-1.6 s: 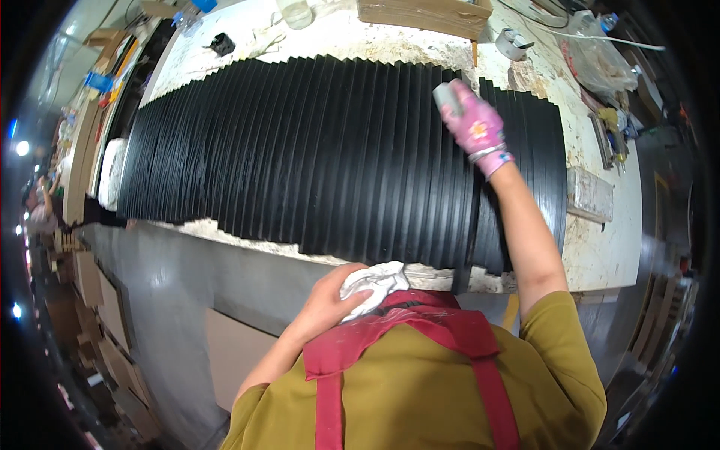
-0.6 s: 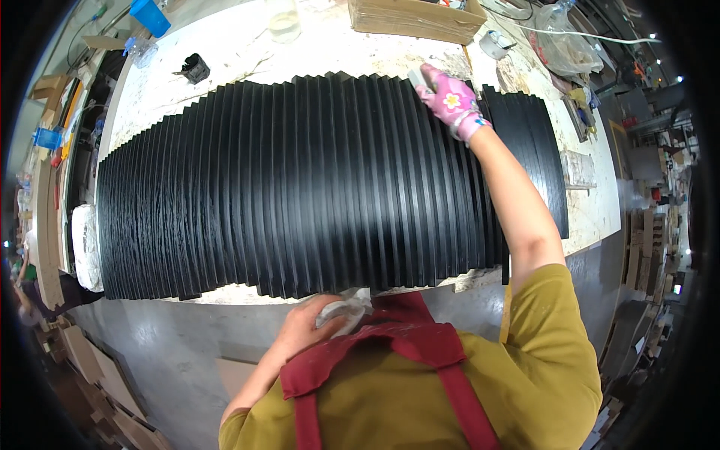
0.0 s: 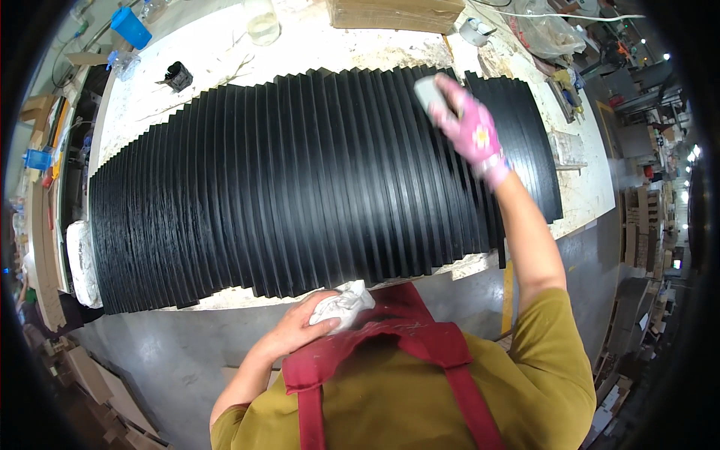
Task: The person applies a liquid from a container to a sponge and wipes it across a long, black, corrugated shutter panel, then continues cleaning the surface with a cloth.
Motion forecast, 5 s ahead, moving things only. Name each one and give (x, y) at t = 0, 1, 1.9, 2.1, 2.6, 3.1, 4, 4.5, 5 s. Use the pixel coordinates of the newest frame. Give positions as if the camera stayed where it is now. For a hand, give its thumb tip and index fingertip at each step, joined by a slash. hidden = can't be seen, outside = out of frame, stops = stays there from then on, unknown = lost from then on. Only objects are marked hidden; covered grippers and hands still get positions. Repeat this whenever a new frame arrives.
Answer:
small grey sponge block: (429, 93) (430, 187) (400, 99) (402, 102) (371, 75) (353, 140) (328, 206) (311, 151) (303, 55)
white cloth: (343, 305) (448, 251) (444, 254) (443, 253) (427, 237) (425, 240) (386, 237) (378, 244) (365, 250)
left hand: (335, 321)/(335, 296) (449, 272)/(454, 248) (440, 269)/(448, 248) (446, 268)/(448, 248) (417, 252)/(420, 226) (418, 249)/(418, 227) (381, 261)/(375, 231) (369, 262)/(365, 237) (357, 261)/(349, 245)
right hand: (434, 114)/(440, 85) (443, 167)/(421, 167) (412, 85)/(395, 81) (407, 86)/(400, 80) (375, 83)/(366, 75) (366, 122)/(350, 112) (338, 193)/(319, 182) (320, 144)/(305, 142) (300, 57)/(294, 55)

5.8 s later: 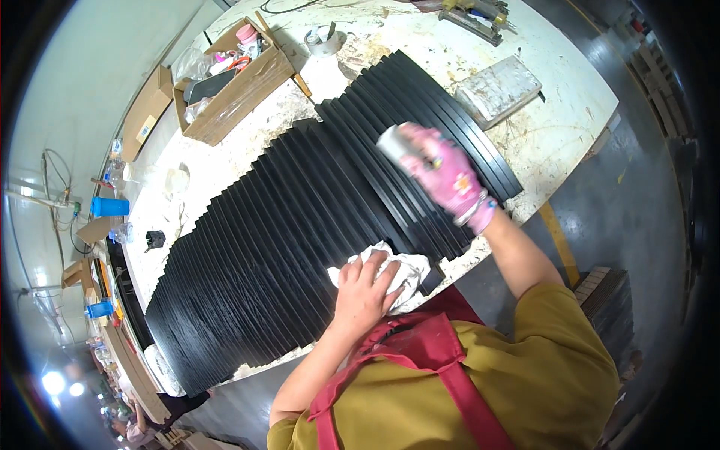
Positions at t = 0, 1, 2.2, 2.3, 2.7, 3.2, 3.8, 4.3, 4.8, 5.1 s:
small grey sponge block: (393, 143) (348, 114) (416, 207) (448, 159) (490, 154) (499, 164) (440, 239) (430, 235) (363, 205) (381, 189)
white cloth: (394, 274) (391, 276) (386, 275) (387, 275) (383, 275) (386, 273) (387, 274) (299, 282) (236, 311) (226, 309)
left hand: (395, 290)/(395, 266) (396, 288)/(393, 264) (386, 287)/(385, 264) (387, 286)/(385, 264) (383, 286)/(382, 263) (385, 286)/(384, 263) (388, 285)/(385, 262) (289, 292)/(280, 275) (228, 313)/(217, 306) (220, 315)/(209, 307)
right hand: (403, 159)/(404, 129) (357, 120)/(363, 109) (429, 213)/(428, 194) (456, 176)/(461, 151) (493, 168)/(498, 146) (499, 176)/(504, 155) (454, 248)/(452, 216) (437, 254)/(434, 229) (372, 225)/(369, 195) (380, 206)/(391, 184)

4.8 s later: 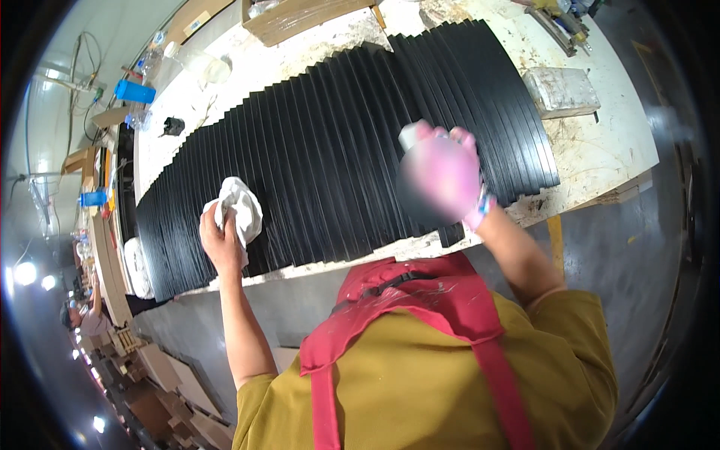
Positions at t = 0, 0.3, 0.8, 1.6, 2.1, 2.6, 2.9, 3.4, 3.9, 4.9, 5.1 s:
small grey sponge block: (412, 136) (430, 128) (336, 123) (351, 140) (336, 130) (366, 82) (245, 147) (215, 138) (222, 100) (195, 102) (195, 102)
white cloth: (237, 213) (226, 210) (237, 217) (239, 216) (197, 214) (200, 214) (200, 221) (201, 217) (213, 218) (210, 219) (216, 185)
left hand: (228, 213)/(219, 203) (218, 215)/(209, 203) (234, 223)/(226, 210) (235, 222)/(227, 209) (191, 219)/(184, 208) (197, 221)/(187, 211) (197, 227)/(188, 218) (203, 225)/(191, 214) (228, 233)/(212, 215) (209, 227)/(203, 212) (210, 190)/(205, 171)
right hand: (414, 159)/(421, 128) (429, 144)/(445, 126) (343, 134)/(356, 119) (356, 155)/(371, 130) (343, 146)/(357, 127) (374, 84)/(389, 70) (261, 157)/(264, 139) (227, 148)/(224, 124) (216, 101)/(224, 92) (540, 159)/(564, 148) (563, 177)/(587, 172)

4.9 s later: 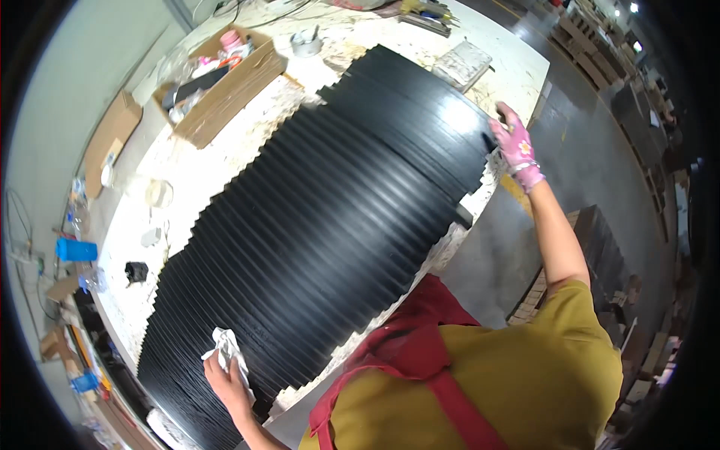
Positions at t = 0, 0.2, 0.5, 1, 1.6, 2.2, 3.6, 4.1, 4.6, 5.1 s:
white cloth: (228, 353) (226, 310) (433, 95) (371, 68) (368, 64) (469, 134) (385, 77) (342, 81) (366, 98) (462, 174)
left hand: (233, 362)/(217, 350) (224, 317)/(206, 301) (429, 114)/(433, 90) (373, 64)/(362, 52) (370, 59)/(363, 52) (469, 152)/(471, 126) (385, 80)/(374, 76) (348, 87)/(331, 72) (369, 106)/(351, 88) (462, 194)/(465, 166)
right hand: (479, 124)/(487, 106) (494, 128)/(506, 113) (453, 144)/(468, 115) (455, 153)/(469, 119) (458, 153)/(472, 116) (482, 157)/(482, 128) (457, 167)/(466, 124) (456, 175)/(460, 126) (457, 174)/(462, 120) (469, 183)/(463, 127)

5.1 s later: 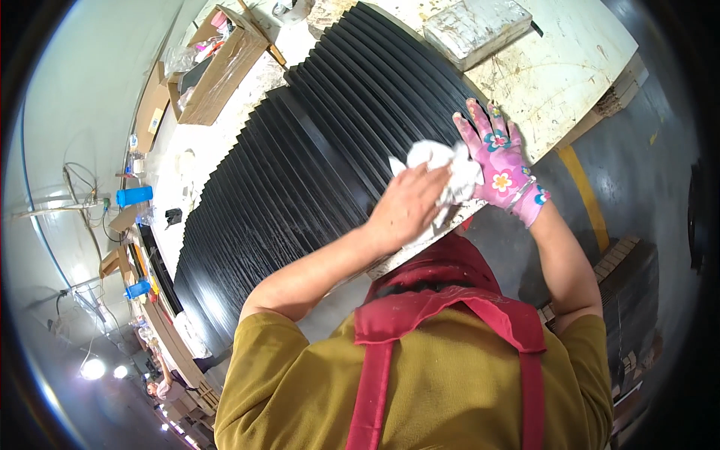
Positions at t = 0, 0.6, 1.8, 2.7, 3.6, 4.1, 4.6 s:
white cloth: (439, 180) (417, 169) (349, 173) (377, 211) (270, 215) (365, 191) (272, 87)
left hand: (433, 206)/(442, 172) (425, 214)/(420, 174) (348, 197)/(342, 159) (371, 238)/(367, 210) (269, 229)/(264, 217) (365, 220)/(359, 190) (276, 88)/(264, 76)
right hand: (456, 190)/(465, 113) (467, 177)/(455, 107) (377, 256)/(379, 199) (402, 243)/(392, 199) (402, 233)/(391, 193) (363, 251)/(389, 210) (366, 245)/(380, 189)

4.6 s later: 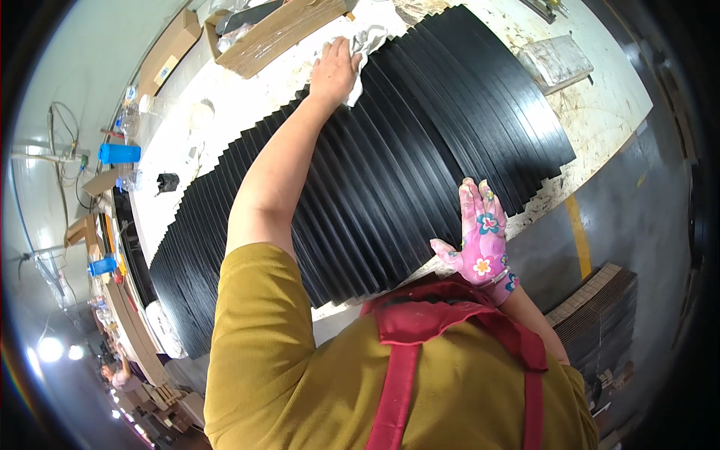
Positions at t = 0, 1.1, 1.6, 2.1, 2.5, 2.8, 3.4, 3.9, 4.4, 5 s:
small grey sponge block: (194, 150) (194, 150) (204, 155) (190, 131) (404, 161) (411, 171) (380, 118) (354, 80) (380, 119) (361, 91)
white cloth: (358, 54) (340, 219) (334, 225) stops
left hand: (361, 56)/(346, 41) (314, 210)/(305, 184) (204, 154)/(205, 143) (191, 139)/(182, 123) (391, 174)/(408, 148) (402, 178)/(416, 159) (373, 124)/(386, 107) (348, 84)/(361, 71) (375, 123)/(382, 103) (354, 92)/(357, 76)
right hand: (435, 243)/(467, 186) (448, 218)/(466, 171) (392, 237)/(421, 178) (312, 268)/(309, 217) (411, 268)/(425, 228) (418, 267)/(434, 230) (417, 268)/(435, 229) (419, 271)/(435, 233) stops

